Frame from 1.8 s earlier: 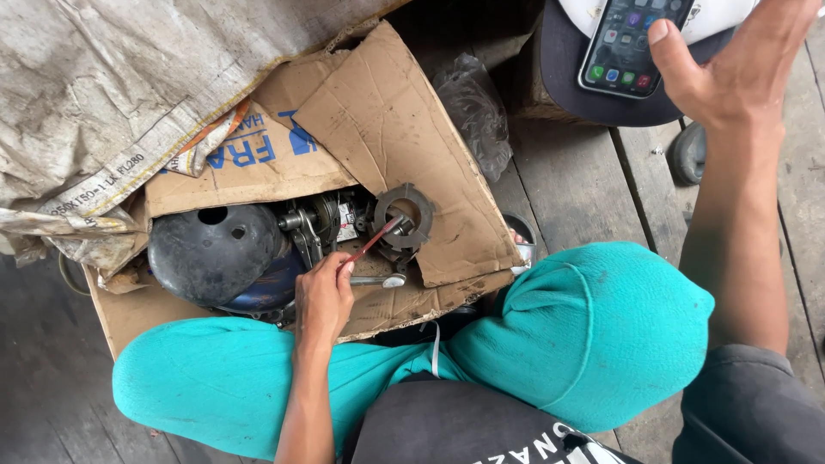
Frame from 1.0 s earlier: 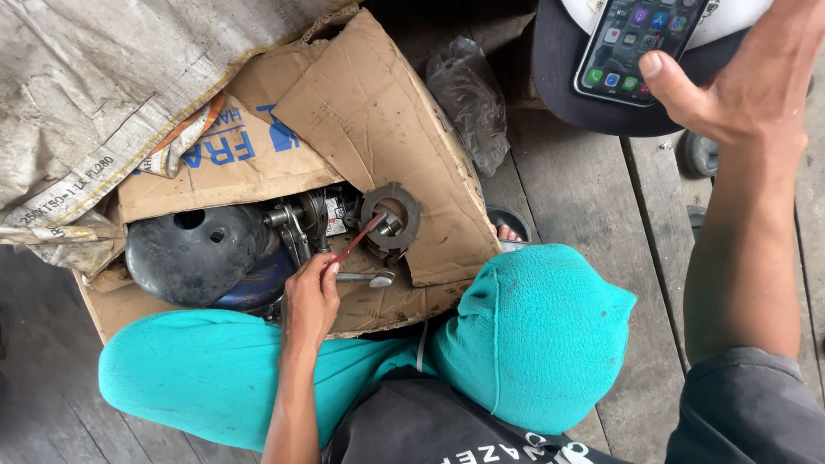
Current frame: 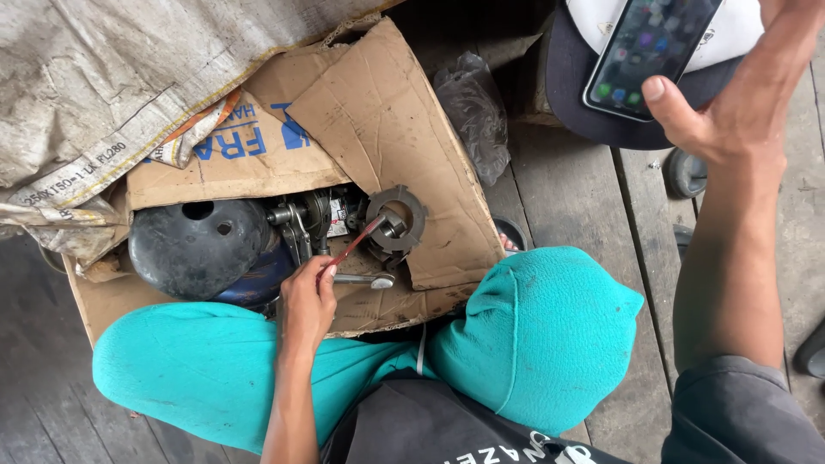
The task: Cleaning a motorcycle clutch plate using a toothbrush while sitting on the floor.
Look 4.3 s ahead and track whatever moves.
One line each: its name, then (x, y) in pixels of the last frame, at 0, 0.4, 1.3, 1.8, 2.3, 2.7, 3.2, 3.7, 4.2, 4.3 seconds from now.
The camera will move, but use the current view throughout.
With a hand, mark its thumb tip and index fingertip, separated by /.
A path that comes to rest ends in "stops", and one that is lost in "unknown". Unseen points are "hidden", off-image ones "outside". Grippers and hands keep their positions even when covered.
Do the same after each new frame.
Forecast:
right hand: (645, 74)/outside (604, 83)/outside (648, 132)/(782, 31) (616, 125)/(737, 25) (602, 129)/(711, 41) (614, 124)/(649, 69) (608, 79)/(682, 24) (697, 133)/(697, 117) (676, 131)/(708, 84) (661, 130)/(700, 75)

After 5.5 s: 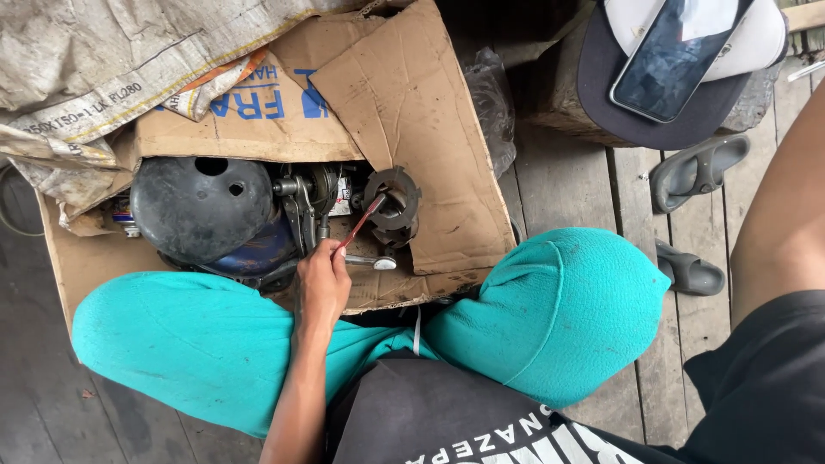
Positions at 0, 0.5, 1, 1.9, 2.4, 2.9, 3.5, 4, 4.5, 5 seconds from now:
left hand: (340, 253)/(344, 251) (337, 255)/(340, 251) (334, 258)/(338, 253) (333, 260)/(337, 254) (332, 261)/(335, 256) (332, 262)/(335, 255) stops

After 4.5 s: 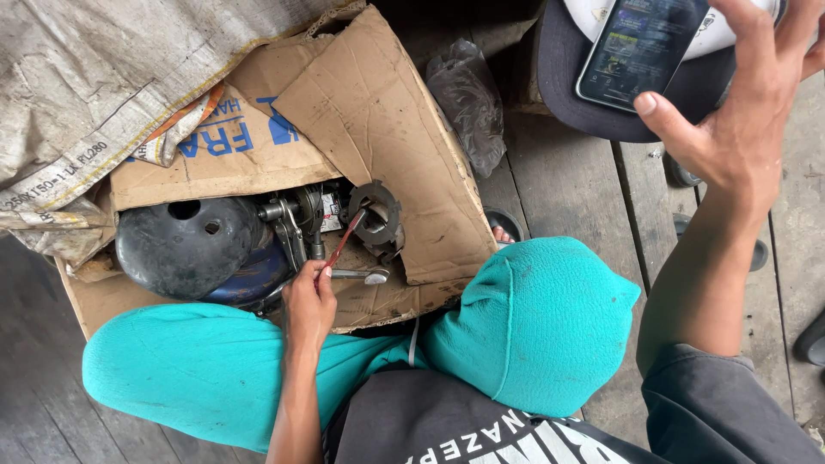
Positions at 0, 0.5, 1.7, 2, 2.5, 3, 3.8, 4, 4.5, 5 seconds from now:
right hand: (623, 98)/outside (613, 125)/(683, 32) (595, 134)/(671, 31) (588, 130)/(669, 30) (582, 131)/(641, 46) (576, 132)/(634, 49) (575, 135)/(636, 45) (579, 136)/(643, 42) (576, 139)/(637, 48) (591, 138)/(655, 48)

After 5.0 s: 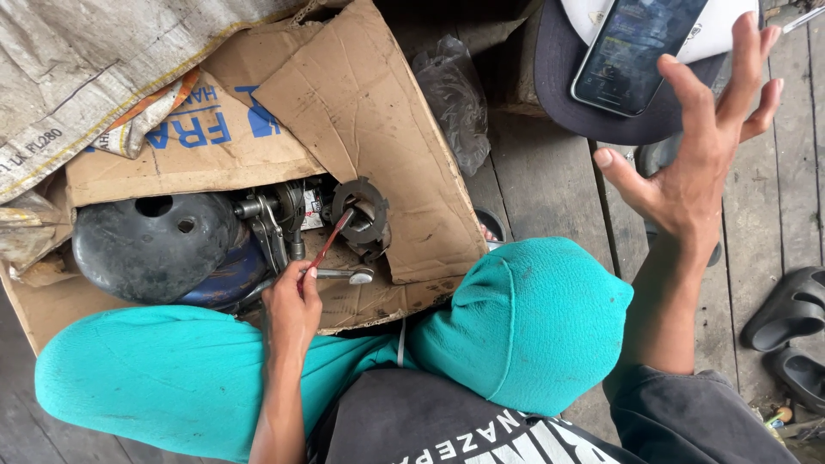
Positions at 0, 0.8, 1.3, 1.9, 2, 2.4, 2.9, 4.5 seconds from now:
smartphone: (635, 50) (635, 50) (635, 50) (635, 50) (635, 50) (635, 50) (635, 50) (654, 20)
right hand: (589, 143)/(650, 62) (587, 141)/(648, 55) (600, 128)/(678, 48) (633, 26)/outside outside outside (667, 19)/outside outside

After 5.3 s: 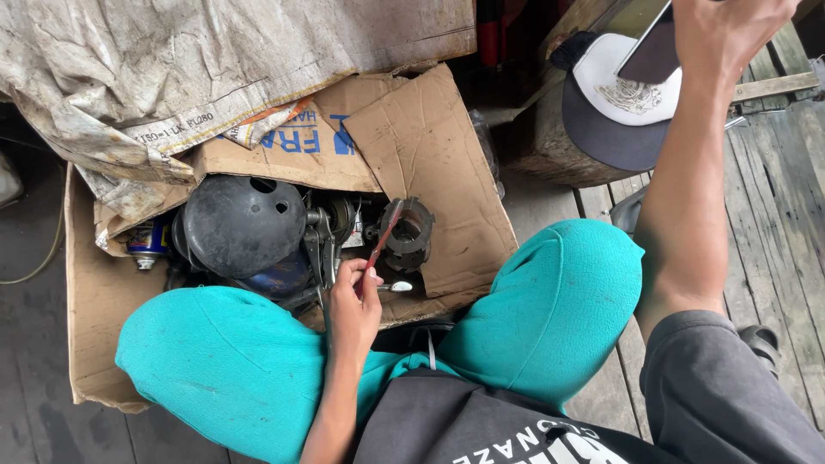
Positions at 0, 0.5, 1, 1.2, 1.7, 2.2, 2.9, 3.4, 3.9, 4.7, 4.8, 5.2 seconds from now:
red toothbrush: (378, 249) (380, 249) (382, 245) (383, 248) (383, 239) (388, 234) (444, 174) (462, 185) (458, 192) (429, 190) (420, 181) (438, 173)
ring-shaped metal clutch plate: (406, 227) (406, 227) (406, 227) (406, 227) (406, 227) (406, 227) (406, 227) (414, 230) (412, 220) (270, 167) (243, 153) (241, 122)
smartphone: hidden hidden hidden (639, 96) (643, 101) (639, 95) (631, 120) stops
left hand: (369, 274)/(367, 268) (371, 274)/(369, 267) (372, 273)/(370, 266) (375, 271)/(373, 265) (374, 265)/(373, 261) (381, 261)/(379, 256) (453, 199)/(456, 191) (398, 239)/(393, 256) (397, 237)/(397, 241) (240, 202)/(238, 198) (206, 190)/(205, 183) (182, 167)/(184, 154)

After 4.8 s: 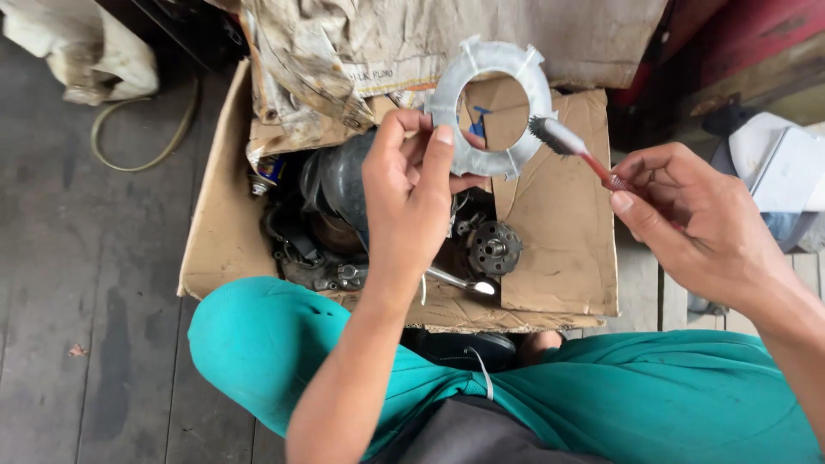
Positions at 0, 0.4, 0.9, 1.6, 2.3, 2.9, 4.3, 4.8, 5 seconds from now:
red toothbrush: (612, 180) (649, 176) (608, 209) (609, 194) (650, 168) (634, 184) (586, 211) (610, 185) (585, 211)
ring-shaped metal clutch plate: (491, 110) (527, 86) (535, 115) (543, 114) (542, 176) (513, 161) (478, 159) stops
left hand: (449, 135)/(443, 129) (481, 106)/(477, 95) (494, 120)/(487, 105) (498, 124)/(490, 110) (506, 128)/(524, 130) (441, 109)/(509, 79) (439, 122)/(484, 81) (445, 123)/(484, 85) (446, 124)/(486, 85)
right hand: (622, 204)/(619, 180) (659, 207)/(670, 168) (637, 228)/(639, 200) (636, 213)/(642, 180) (658, 196)/(671, 158) (648, 212)/(652, 174) (614, 235)/(605, 203) (624, 223)/(617, 189) (608, 236)/(597, 201)

